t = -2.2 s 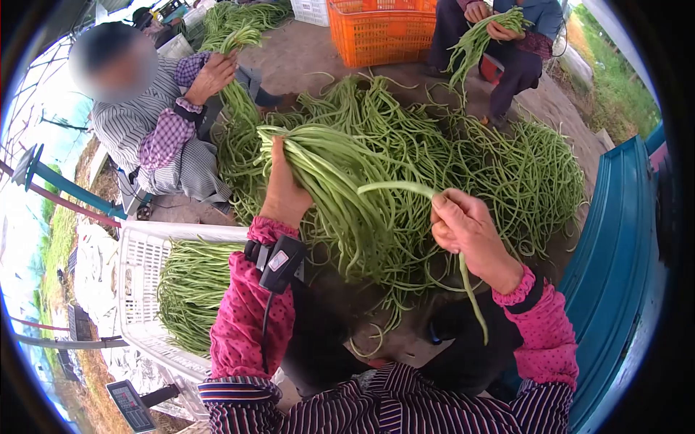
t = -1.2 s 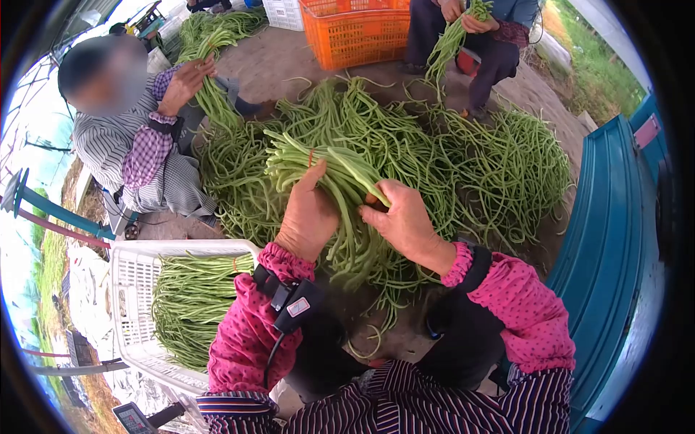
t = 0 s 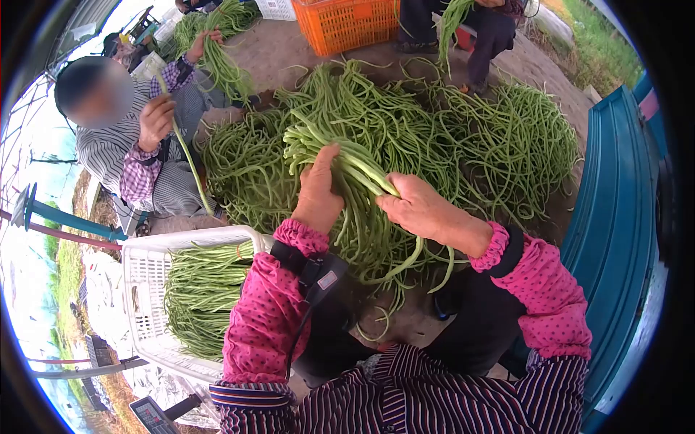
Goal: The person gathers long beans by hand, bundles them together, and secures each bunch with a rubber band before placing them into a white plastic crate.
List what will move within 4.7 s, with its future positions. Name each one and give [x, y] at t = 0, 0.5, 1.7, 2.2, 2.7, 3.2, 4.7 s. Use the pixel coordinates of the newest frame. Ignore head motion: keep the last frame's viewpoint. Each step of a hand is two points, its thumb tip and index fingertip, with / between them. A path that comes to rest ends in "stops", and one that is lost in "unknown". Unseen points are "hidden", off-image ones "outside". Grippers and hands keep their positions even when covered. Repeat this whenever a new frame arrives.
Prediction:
bundle of long beans with red rubber band: [347, 179] [308, 173] [319, 178] [291, 201] [358, 165] [358, 165] [382, 175]
single long bean: [404, 206] [382, 261] hidden hidden hidden hidden hidden
left hand: [331, 146]/[339, 147] [293, 165]/[269, 139] [280, 184]/[332, 150] [225, 181]/[301, 164] [329, 152]/[349, 140] [323, 160]/[349, 140] [382, 179]/[377, 158]
right hand: [380, 198]/[386, 202] [391, 274]/[395, 260] [365, 186]/[353, 165] [336, 252]/[316, 215] [378, 195]/[382, 174] [396, 168]/[398, 169] [392, 167]/[407, 168]

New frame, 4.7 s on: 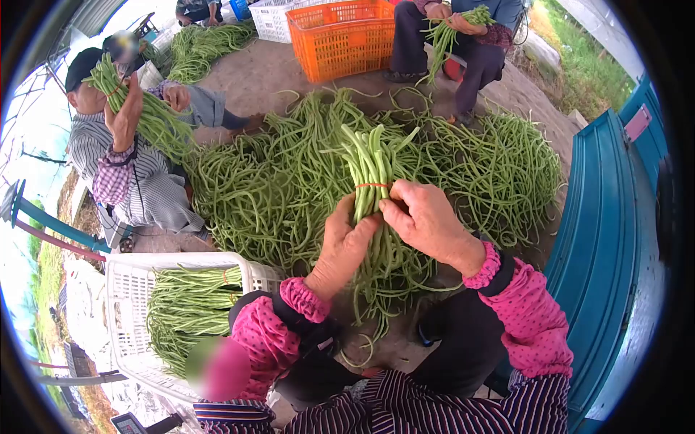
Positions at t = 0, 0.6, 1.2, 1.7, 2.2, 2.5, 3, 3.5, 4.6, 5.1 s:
bundle of long beans with red rubber band: [375, 212] [353, 204] [356, 195] [347, 200] [318, 192] [307, 193] [283, 197] [287, 192] [307, 189] [320, 195]
single long bean: hidden [359, 300] hidden hidden [375, 262] [494, 194] [467, 155] hidden hidden hidden
left hand: [375, 216]/[370, 194] [332, 188]/[346, 180] [342, 189]/[355, 171] [326, 179]/[343, 173] [271, 156]/[294, 148] [250, 160]/[271, 147] [214, 171]/[231, 159] [229, 165]/[253, 150] [271, 162]/[302, 147] [304, 169]/[320, 158]
right hand: [385, 205]/[399, 206] [384, 315]/[395, 307] [378, 219]/[385, 217] [354, 242]/[368, 239] [416, 312]/[415, 304] [578, 136]/[572, 151] [612, 127]/[607, 126] [546, 127]/[538, 126] [384, 206]/[385, 218] [385, 206]/[388, 212]

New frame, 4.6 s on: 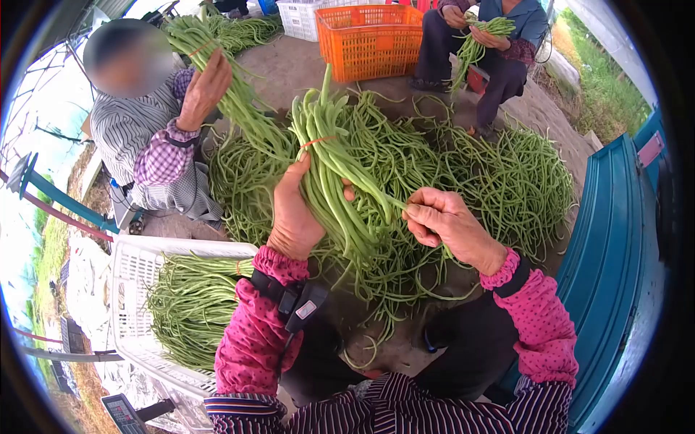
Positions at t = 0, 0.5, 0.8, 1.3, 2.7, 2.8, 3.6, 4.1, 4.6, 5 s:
bundle of long beans with red rubber band: [337, 184] [349, 192] [351, 195] [360, 202] [333, 199] [328, 191] [337, 182] [381, 177] [428, 190] [414, 202]
single long bean: [402, 205] [403, 207] [415, 197] hidden [449, 261] [505, 221] hidden hidden hidden hidden
left hand: [304, 154]/[335, 143] [336, 164]/[351, 156] [336, 165]/[352, 160] [348, 171]/[363, 170] [287, 152]/[301, 145] [280, 150]/[298, 139] [291, 154]/[326, 139] [406, 237]/[394, 164] [390, 192]/[379, 173] [408, 216]/[418, 210]
right hand: [411, 208]/[410, 220] [412, 208]/[413, 214] [424, 189]/[425, 206] [415, 202]/[418, 192] [453, 304]/[443, 296] [528, 192]/[509, 197] [497, 155]/[490, 154] [385, 169]/[397, 152] [446, 138]/[427, 137] [438, 139]/[410, 148]

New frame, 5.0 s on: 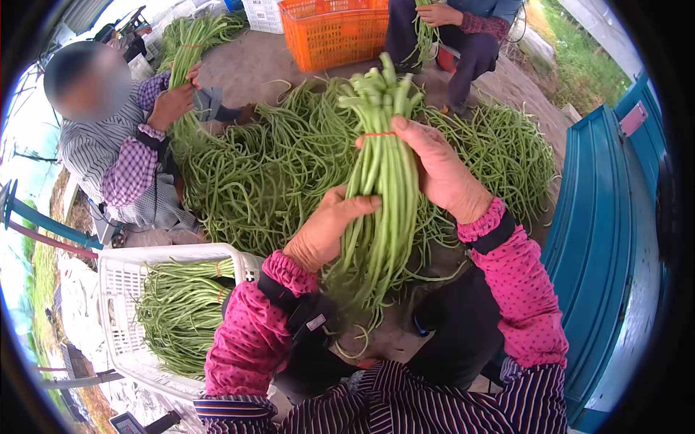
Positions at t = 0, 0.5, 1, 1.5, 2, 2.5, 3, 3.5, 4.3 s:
bundle of long beans with red rubber band: [382, 184] [339, 173] [335, 172] [317, 172] [323, 170] [326, 175] [322, 173] [332, 157] [436, 134]
left hand: [377, 199]/[388, 192] [323, 166]/[341, 161] [325, 167]/[339, 163] [309, 160]/[323, 156] [302, 159]/[319, 154] [304, 160]/[319, 155] [303, 165]/[322, 158] [341, 175]/[339, 160] [344, 188]/[341, 161]
right hand: [402, 116]/[374, 128] [364, 192]/[376, 167] [373, 178]/[380, 157] [356, 212]/[363, 207] [367, 185]/[365, 198] [375, 187]/[369, 196] [373, 200]/[373, 206] [370, 173]/[387, 140] [470, 84]/[452, 69]

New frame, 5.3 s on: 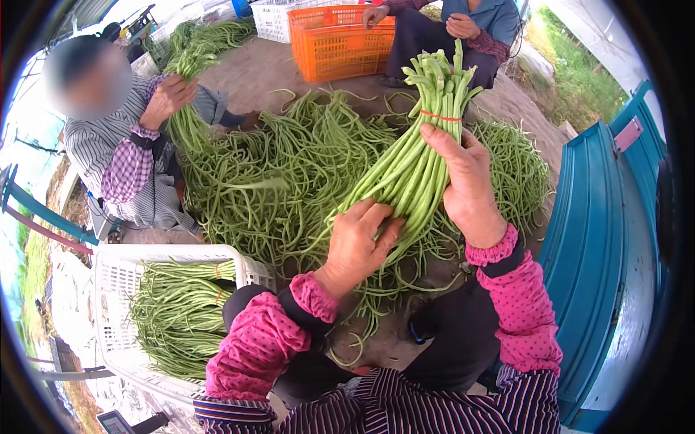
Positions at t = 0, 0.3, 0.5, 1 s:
bundle of long beans with red rubber band: [413, 174] [416, 170] [423, 167] [450, 168]
left hand: [393, 224]/[387, 215] [400, 221]/[393, 217] [405, 234]/[399, 234] [412, 342]/[413, 335]
right hand: [430, 128]/[429, 120] [443, 120]/[437, 116] [447, 117]/[440, 115] [501, 121]/[491, 125]

